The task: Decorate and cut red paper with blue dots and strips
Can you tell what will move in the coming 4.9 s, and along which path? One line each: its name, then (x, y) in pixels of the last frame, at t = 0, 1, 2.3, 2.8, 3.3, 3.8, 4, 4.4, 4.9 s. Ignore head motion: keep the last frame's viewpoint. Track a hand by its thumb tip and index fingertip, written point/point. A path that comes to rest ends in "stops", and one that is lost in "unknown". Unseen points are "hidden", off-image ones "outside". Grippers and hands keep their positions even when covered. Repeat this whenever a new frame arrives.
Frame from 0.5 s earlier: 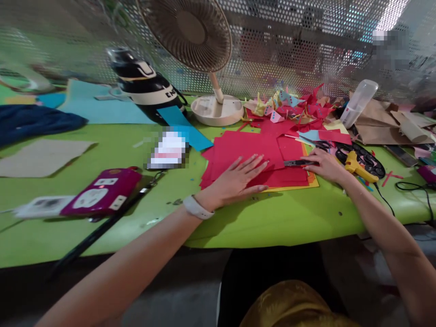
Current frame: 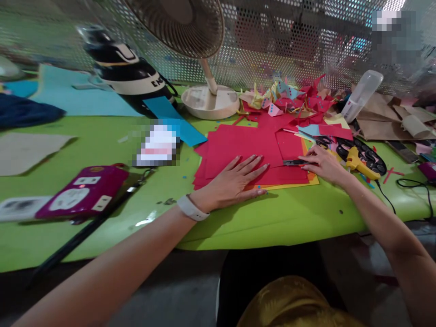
black and orange utility knife: (298, 163) (297, 163) (292, 165) (304, 163) (293, 169) (291, 171) (296, 164) (292, 166) (286, 170)
left hand: (265, 191)/(268, 166) (265, 192)/(269, 165) (266, 190)/(267, 161) (266, 190)/(265, 157) (265, 194)/(262, 161) (266, 191)/(263, 160) (267, 185)/(265, 153) (263, 188)/(259, 158) unknown
right hand: (303, 166)/(296, 159) (301, 167)/(294, 160) (296, 169)/(289, 162) (300, 166)/(294, 160) (295, 172)/(289, 165) (293, 175)/(287, 167) (298, 170)/(293, 162) (294, 171)/(288, 163) (295, 174)/(289, 166)

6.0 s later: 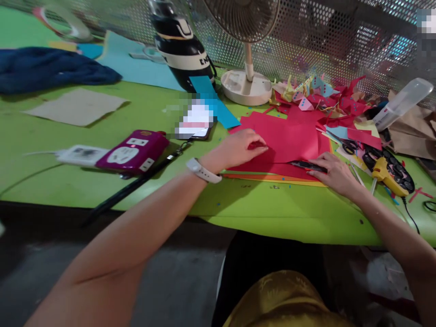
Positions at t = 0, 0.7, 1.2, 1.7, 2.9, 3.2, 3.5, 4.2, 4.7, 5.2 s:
black and orange utility knife: (309, 166) (305, 167) (301, 166) (298, 166) (290, 168) (287, 167) (284, 167) (349, 149) (341, 141) (357, 146)
left hand: (272, 151)/(269, 146) (264, 154)/(261, 151) (264, 155)/(260, 151) (264, 155)/(261, 151) (264, 154)/(261, 151) (264, 154)/(261, 151) (264, 154)/(261, 151) (270, 169)/(270, 139) (270, 166)/(271, 144) (269, 157)/(270, 144)
right hand: (309, 170)/(304, 164) (307, 171)/(303, 164) (304, 171)/(299, 163) (298, 171)/(294, 163) (292, 172)/(288, 164) (289, 172)/(285, 164) (285, 172)/(282, 163) (348, 158)/(347, 150) (345, 141)/(347, 140) (312, 160)/(309, 162)

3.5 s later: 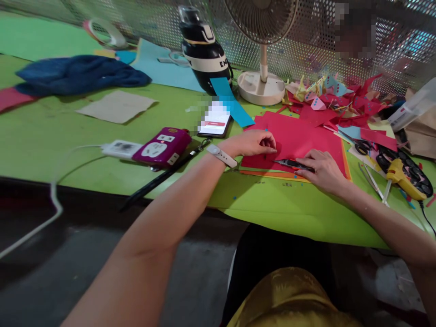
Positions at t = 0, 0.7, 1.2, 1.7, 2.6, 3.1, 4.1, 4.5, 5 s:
red paper sheet: (296, 142) (295, 145) (295, 145) (293, 139) (296, 142) (304, 133) (302, 139) stops
black and orange utility knife: (297, 164) (362, 149) (353, 141) (372, 145) stops
left hand: (277, 152)/(273, 149) (282, 167)/(282, 137) (282, 164)/(282, 143) (282, 155)/(282, 143) (290, 137)/(292, 133) (292, 136)/(294, 139) (309, 143)/(300, 141) (310, 150)/(302, 145) (311, 150)/(303, 143)
right hand: (296, 170)/(293, 162) (360, 158)/(360, 150) (357, 141)/(359, 140) (324, 159)/(320, 161) (315, 170)/(312, 163) (331, 152)/(331, 157) (323, 157)/(326, 166) (324, 156)/(330, 167) (325, 156)/(331, 168)

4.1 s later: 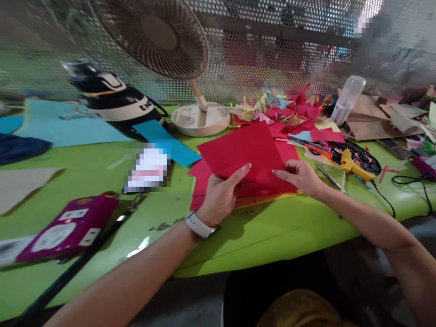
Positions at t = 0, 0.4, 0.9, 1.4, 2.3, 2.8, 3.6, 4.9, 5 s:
red paper sheet: (247, 161) (248, 160) (248, 160) (248, 162) (255, 166) (255, 166) stops
left hand: (252, 164)/(247, 163) (257, 170)/(251, 166) (258, 170)/(251, 163) (258, 171)/(253, 169) (262, 175)/(258, 171) (262, 175)/(256, 169) (262, 172)/(259, 172) (254, 170)/(241, 160) (252, 170)/(233, 153)
right hand: (272, 173)/(283, 178) (272, 171)/(286, 178) (273, 171)/(288, 178) (275, 166)/(289, 176) (280, 162)/(284, 169) stops

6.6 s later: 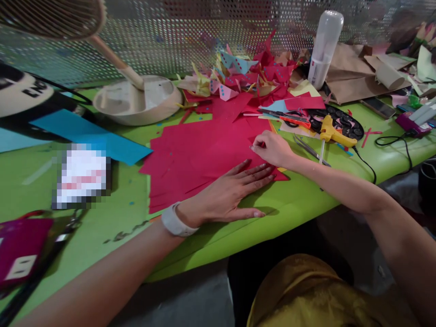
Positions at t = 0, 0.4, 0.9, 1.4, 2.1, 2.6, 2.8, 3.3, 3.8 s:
red paper sheet: (235, 154) (234, 152) (227, 157) (220, 143) (212, 142) stops
left hand: (263, 214)/(276, 177) (227, 150)/(196, 96) (229, 155)/(227, 149) (213, 140)/(199, 132) stops
right hand: (251, 146)/(255, 152) (244, 143)/(247, 150) (242, 135)/(239, 131) (250, 116)/(264, 123) (259, 111)/(260, 116) (264, 109)/(264, 114) (264, 109)/(265, 113) (268, 107)/(267, 110) (268, 108)/(268, 112)

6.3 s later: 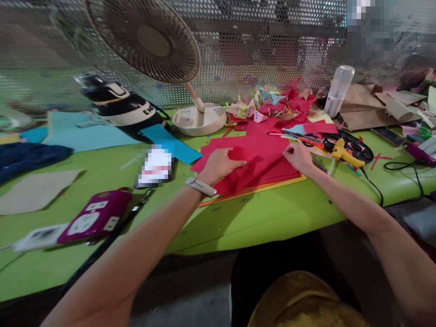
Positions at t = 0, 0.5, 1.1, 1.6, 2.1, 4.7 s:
red paper sheet: (258, 158) (257, 158) (256, 162) (258, 159) (254, 160) (253, 149)
right hand: (286, 153)/(285, 156) (286, 153)/(286, 150) (288, 154)/(284, 153) (288, 155)/(284, 154) (288, 155)/(285, 154) (274, 154)/(272, 142)

